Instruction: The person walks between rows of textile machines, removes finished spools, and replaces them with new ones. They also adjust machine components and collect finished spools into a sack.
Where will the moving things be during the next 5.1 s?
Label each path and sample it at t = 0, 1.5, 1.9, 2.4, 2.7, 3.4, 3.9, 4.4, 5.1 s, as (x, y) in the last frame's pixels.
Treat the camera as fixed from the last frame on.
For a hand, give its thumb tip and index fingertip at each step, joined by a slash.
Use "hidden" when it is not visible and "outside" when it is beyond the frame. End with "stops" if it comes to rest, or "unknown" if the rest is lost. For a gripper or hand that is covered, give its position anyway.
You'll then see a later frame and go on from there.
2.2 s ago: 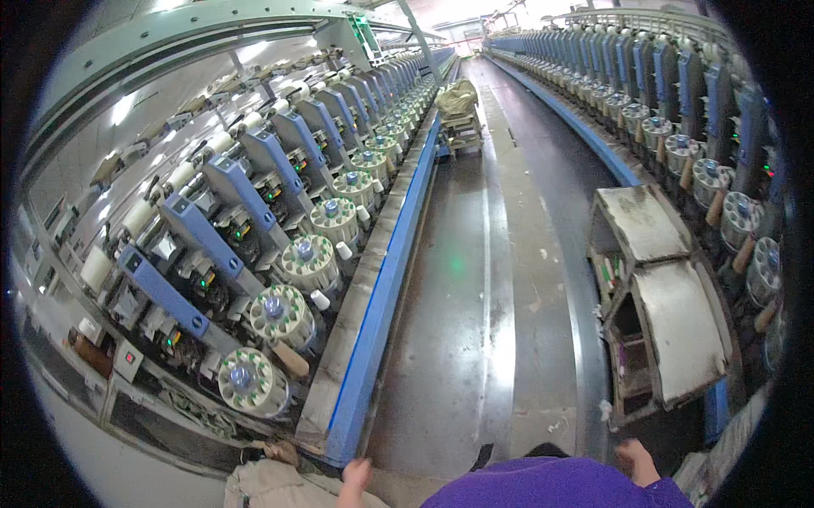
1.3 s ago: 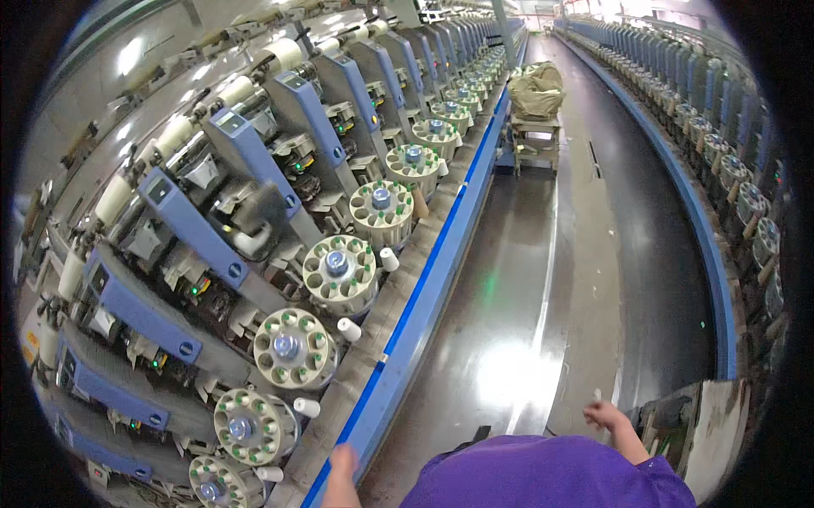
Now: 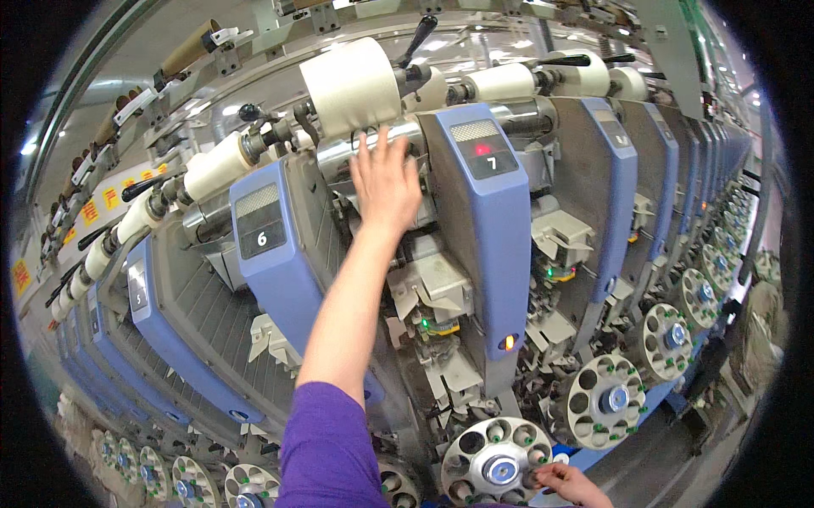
left hand: (408, 163)/(401, 139) (380, 114)/(399, 72) (378, 77)/(363, 45) (371, 144)/(372, 125) (374, 102)/(351, 66) (362, 83)/(352, 72) (391, 199)/(388, 197) (458, 483)/(464, 483) outside
right hand: (541, 480)/(536, 475) (528, 458)/(520, 461) (532, 459)/(524, 459) (537, 457)/(530, 460) (534, 455)/(526, 463) (536, 458)/(528, 463) (537, 447)/(531, 455) (509, 362)/(520, 361) (507, 335)/(515, 324)

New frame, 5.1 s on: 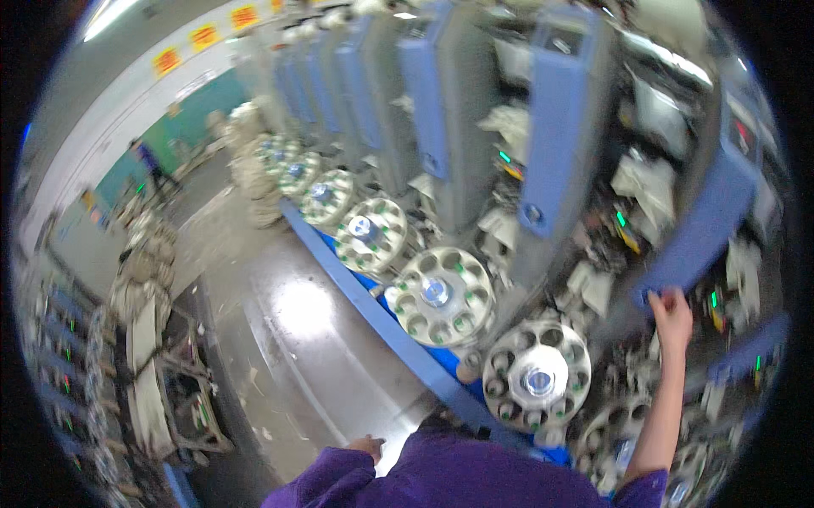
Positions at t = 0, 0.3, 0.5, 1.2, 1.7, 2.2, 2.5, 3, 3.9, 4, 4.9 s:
left hand: (375, 453)/(382, 443) (397, 461)/(391, 458) (411, 463)/(409, 458) (447, 440)/(446, 434) (445, 493)/(441, 486) outside outside unknown
right hand: (654, 296)/(665, 298) (522, 479)/(526, 466) outside outside outside outside outside unknown

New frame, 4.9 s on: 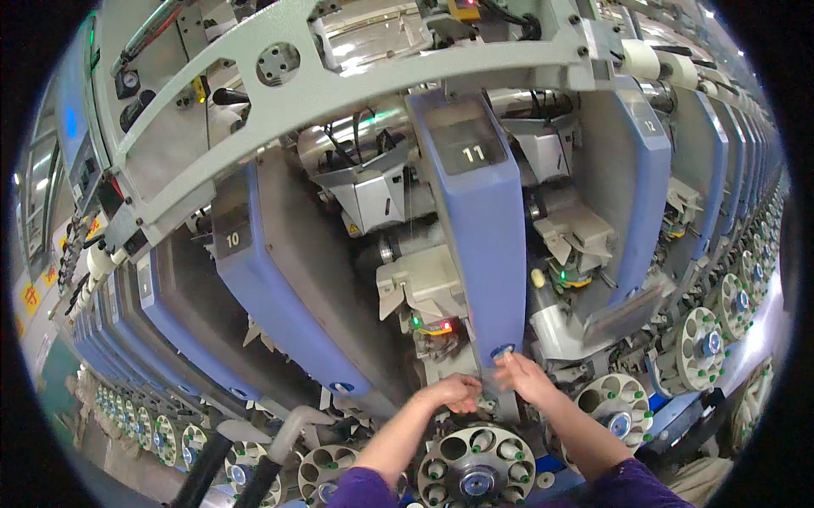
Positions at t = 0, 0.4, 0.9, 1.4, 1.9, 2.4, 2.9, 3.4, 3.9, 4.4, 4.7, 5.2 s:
brown cardboard cone: hidden (365, 91) (366, 92) (367, 94) (370, 90) (373, 86) (314, 59) (259, 453) outside outside outside outside
grey travelling doffer carriage: (299, 83) (299, 83) (326, 89) (315, 95) (263, 111) (131, 172) stops
left hand: (483, 392)/(482, 384) (350, 132)/(345, 122) (343, 122)/(325, 112) (361, 114)/(327, 98) (361, 116)/(328, 98) (384, 109)/(341, 83) (275, 13)/(301, 33) (228, 468)/(263, 420) outside/(321, 503) outside outside/(345, 504) outside/(360, 478)

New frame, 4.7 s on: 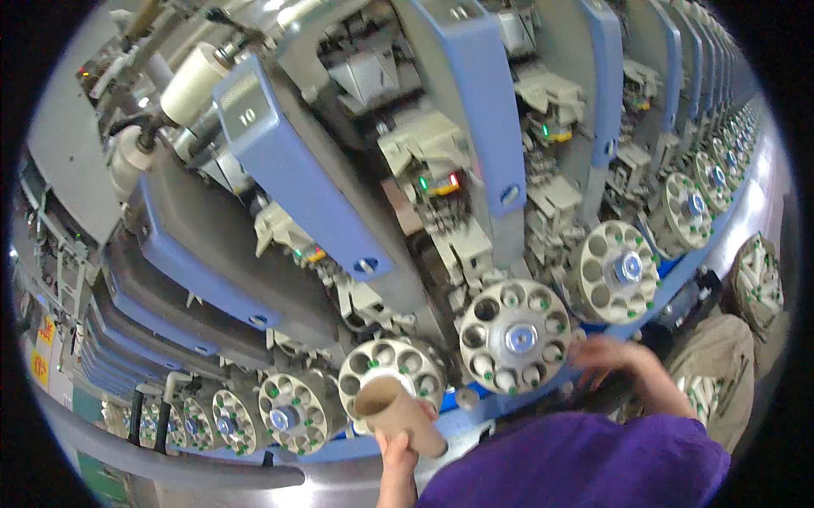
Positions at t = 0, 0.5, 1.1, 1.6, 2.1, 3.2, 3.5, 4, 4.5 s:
brown cardboard cone: (399, 418) (432, 403) (391, 420) (396, 416) (406, 419) (427, 409) (433, 404) (438, 396) (446, 261)
left hand: (405, 437)/(401, 398) (415, 420)/(412, 356) (368, 423)/(364, 387) (385, 412)/(369, 391) (394, 413)/(374, 396) (420, 401)/(401, 387) (429, 399)/(405, 380) (435, 390)/(404, 372) (416, 219)/(441, 223)
right hand: (574, 365)/(568, 351) (617, 329)/(619, 315) (560, 309)/(551, 301) (521, 324)/(519, 315) (534, 315)/(533, 302) (493, 353)/(490, 339) (492, 344)/(490, 335) (478, 248)/(478, 253) (462, 250)/(459, 250)

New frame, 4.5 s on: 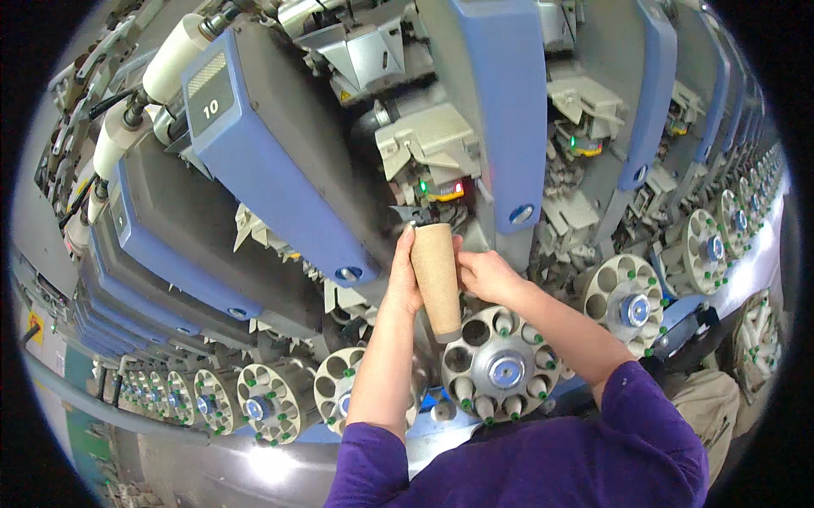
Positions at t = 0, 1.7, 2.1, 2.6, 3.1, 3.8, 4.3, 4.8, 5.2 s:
brown cardboard cone: (438, 279) outside outside outside hidden hidden hidden hidden hidden
khaki sack of yarn bobbins: (755, 337) (755, 337) (755, 337) (755, 337) (755, 337) (763, 339) (735, 334) (736, 340) (747, 321)
metal trolley: hidden hidden hidden hidden hidden (739, 430) (718, 401) hidden hidden
left hand: (410, 229)/(439, 234) (471, 58)/(436, 29) (516, 375)/(523, 348) (507, 452)/(512, 435) (646, 500)/(654, 482) unknown
right hand: (458, 265)/(455, 264) (536, 172)/(538, 177) (528, 221)/(540, 223) (497, 356)/(494, 326) (701, 478)/(700, 473) unknown

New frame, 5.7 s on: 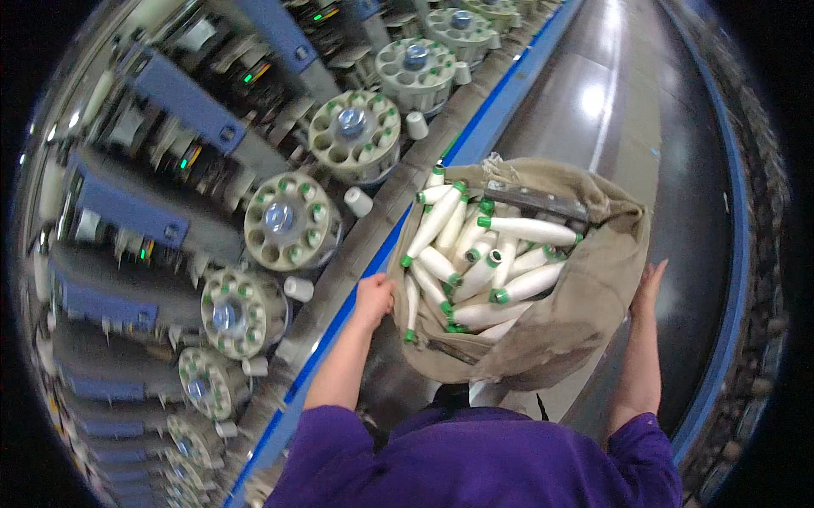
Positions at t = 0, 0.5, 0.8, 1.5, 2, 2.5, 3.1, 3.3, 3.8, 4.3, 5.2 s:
khaki sack of yarn bobbins: (519, 273) (555, 204) (586, 145) (610, 59) (616, 25) (619, 7) outside outside outside outside hidden
metal trolley: hidden hidden hidden hidden hidden (620, 24) (619, 14) (621, 13) outside outside hidden
left hand: (396, 282)/(400, 287) (475, 229)/(473, 228) (516, 169)/(514, 168) (571, 65)/(568, 65) (588, 27)/(584, 27) (593, 6)/(587, 6) outside outside outside outside outside
right hand: (661, 262)/(645, 258) (609, 232)/(631, 220) (624, 157)/(639, 154) (636, 73)/(646, 74) (636, 36)/(642, 37) (633, 15)/(638, 15) (633, 3)/(637, 5) (632, 2)/(636, 3) outside outside outside

